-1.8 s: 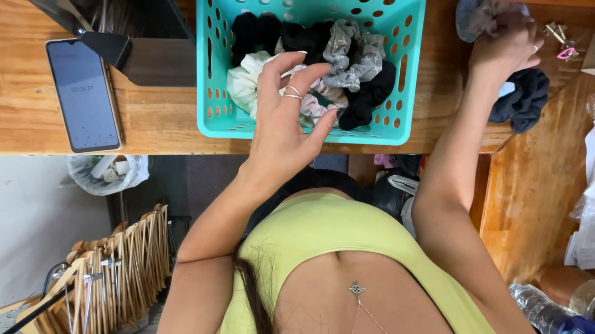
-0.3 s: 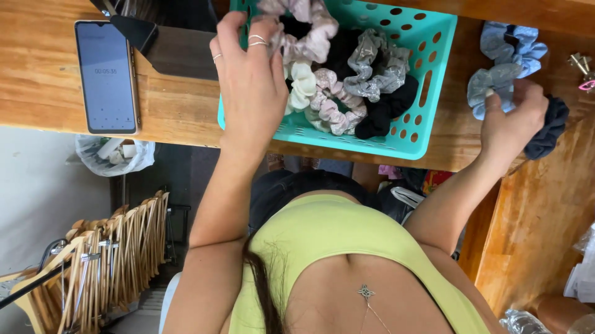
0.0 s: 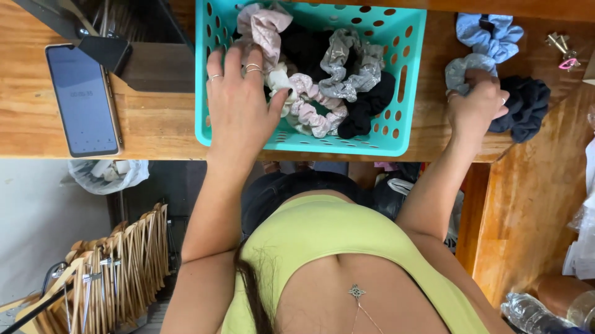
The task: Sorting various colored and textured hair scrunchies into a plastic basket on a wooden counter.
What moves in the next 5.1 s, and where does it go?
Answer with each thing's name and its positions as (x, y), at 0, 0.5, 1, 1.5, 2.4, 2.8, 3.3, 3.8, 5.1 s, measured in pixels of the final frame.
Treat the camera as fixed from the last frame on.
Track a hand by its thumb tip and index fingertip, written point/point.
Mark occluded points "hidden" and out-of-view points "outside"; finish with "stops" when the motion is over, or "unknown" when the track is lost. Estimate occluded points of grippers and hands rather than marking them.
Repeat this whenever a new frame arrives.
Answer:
light blue floral scrunchie: (468, 72) (415, 95) (365, 96) (337, 105) (282, 107) (246, 102) stops
light blue floral scrunchie: (489, 35) (489, 35) (489, 35) (489, 35) (490, 31) (491, 53) (399, 89) (366, 90) (349, 116)
black fabric scrunchie: (525, 106) (525, 106) (525, 106) (525, 106) (525, 106) (525, 106) (525, 106) (525, 106) (546, 91)
left hand: (285, 92)/(256, 49) (368, 140)/(339, 51) (342, 117)/(335, 69) (308, 95)/(309, 85) (290, 98)/(293, 80) (320, 106)/(309, 81) (358, 127)/(354, 106) (337, 113)/(336, 92) (336, 117)/(330, 108)
right hand: (459, 97)/(465, 75) (426, 117)/(447, 80) (381, 119)/(402, 89) (388, 109)/(395, 88) (467, 64)/(492, 26) (508, 62)/(518, 52) (440, 124)/(426, 78) (386, 118)/(414, 83) (578, 89)/(594, 90)

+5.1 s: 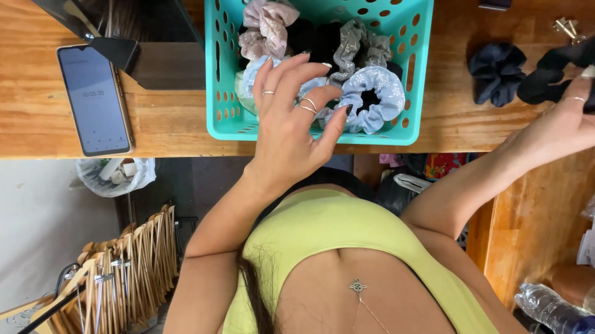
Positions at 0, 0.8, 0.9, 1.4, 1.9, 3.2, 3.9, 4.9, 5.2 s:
light blue floral scrunchie: (265, 82) (265, 82) (265, 82) (265, 82) (265, 82) (265, 82) (265, 82) (300, 81) (343, 104)
black fabric scrunchie: (556, 74) (365, 111) (355, 111) (375, 89) (336, 41) stops
black fabric scrunchie: (497, 72) (497, 72) (497, 72) (497, 72) (497, 72) (362, 91) (375, 130) (354, 96) (354, 96)
left hand: (345, 105)/(339, 96) (344, 112)/(332, 95) (314, 99)/(302, 83) (334, 95)/(308, 20) (299, 74)/(318, 76) (336, 87)/(315, 49) (338, 148)/(326, 66) (309, 105)/(301, 100) (323, 115)/(333, 101)
right hand: (588, 72)/outside (390, 110)/(408, 92) (395, 120)/(412, 101) (427, 74)/(457, 69) (501, 40)/(513, 28) (423, 124)/(421, 73) (416, 148)/(427, 96) (372, 104)/(386, 76) (354, 128)/(392, 54)

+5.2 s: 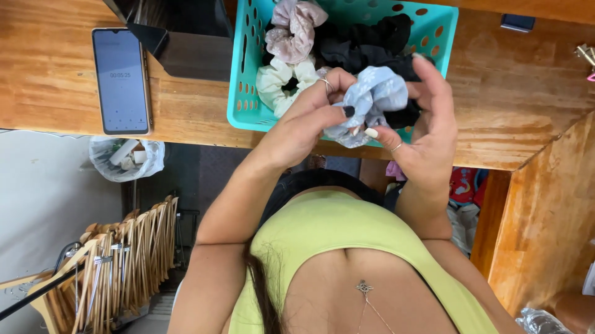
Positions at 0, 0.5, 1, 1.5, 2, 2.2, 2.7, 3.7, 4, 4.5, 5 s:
light blue floral scrunchie: (370, 104) (463, 82) (458, 61) (458, 61) hidden hidden hidden hidden hidden hidden hidden
light blue floral scrunchie: (405, 104) (405, 104) (405, 104) (405, 104) (405, 104) (405, 104) (392, 102) (410, 113) (502, 97) (475, 110) (475, 110)
black fabric scrunchie: (367, 43) (367, 43) (367, 43) (367, 43) (367, 43) (367, 43) (367, 43) (367, 43) (367, 43) (375, 52) (388, 92)
black fabric scrunchie: (402, 93) (402, 93) (395, 88) (383, 95) (402, 124) (432, 115) (451, 83) stops
left hand: (348, 114)/(359, 101) (330, 95)/(331, 63) (353, 104)/(368, 103) (349, 85)/(349, 85) (366, 102)/(369, 90) (375, 103)/(380, 77) (354, 109)/(357, 94) (364, 110)/(374, 65) (368, 110)/(377, 90) (328, 84)/(346, 60) (358, 91)/(369, 87)
right hand: (376, 130)/(421, 62) (503, 96)/(528, 91) (477, 73)/(499, 60) (416, 114)/(430, 93) (446, 96)/(456, 93) (488, 106)/(500, 104) (493, 83)/(496, 69) (482, 83)/(490, 82) (578, 106)/outside (529, 80)/(564, 75) (390, 120)/(422, 49)

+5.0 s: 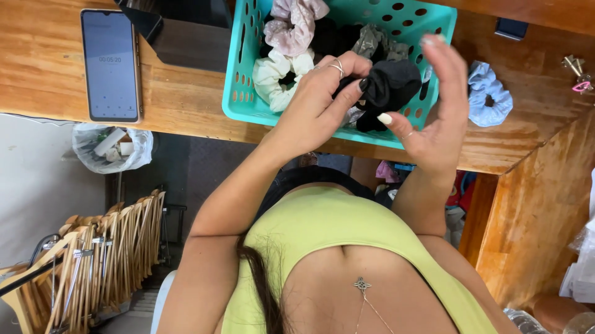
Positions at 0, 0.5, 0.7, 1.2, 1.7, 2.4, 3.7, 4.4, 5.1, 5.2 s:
pink floral scrunchie: (294, 24) (294, 24) (294, 24) (294, 24) (325, 21) (372, 90) (467, 66) (447, 72) stops
black fabric scrunchie: (390, 85) (375, 94) (395, 108) (517, 77) (474, 97) stops
cream white scrunchie: (284, 76) (284, 76) (284, 76) (284, 76) (284, 76) (284, 76) (296, 65) (356, 95) (384, 103) (371, 99)
left hand: (358, 85)/(370, 82) (339, 81)/(349, 67) (386, 119)/(379, 102) (284, 63)/(300, 55) (328, 54)/(310, 28) (332, 93)/(330, 66) (324, 101)/(320, 59) (346, 94)/(340, 81) (365, 116)/(361, 61) (355, 103)/(347, 54)
right hand: (389, 116)/(424, 46) (408, 104)/(425, 81) (410, 104)/(420, 89) (526, 91)/(542, 75) (481, 72)/(488, 61) (422, 90)/(438, 78) (459, 77)/(473, 64) (371, 133)/(462, 47) (421, 106)/(442, 70) (386, 130)/(415, 61)

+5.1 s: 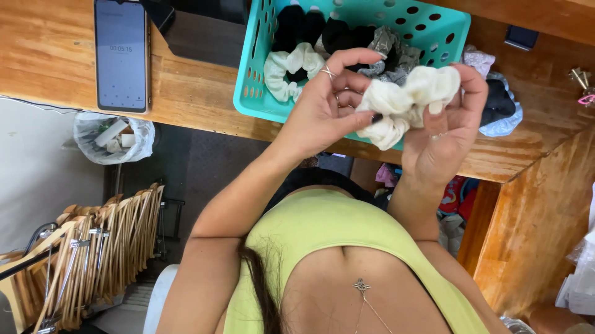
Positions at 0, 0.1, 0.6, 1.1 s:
cream white scrunchie: (405, 102) (394, 97) (479, 83) (489, 85)
left hand: (377, 116)/(377, 61) (369, 103)/(363, 53) (357, 101)/(353, 54) (307, 81)/(320, 89)
right hand: (435, 109)/(457, 74) (398, 131)/(430, 64) (490, 99)/(521, 92) (473, 91)/(483, 80)

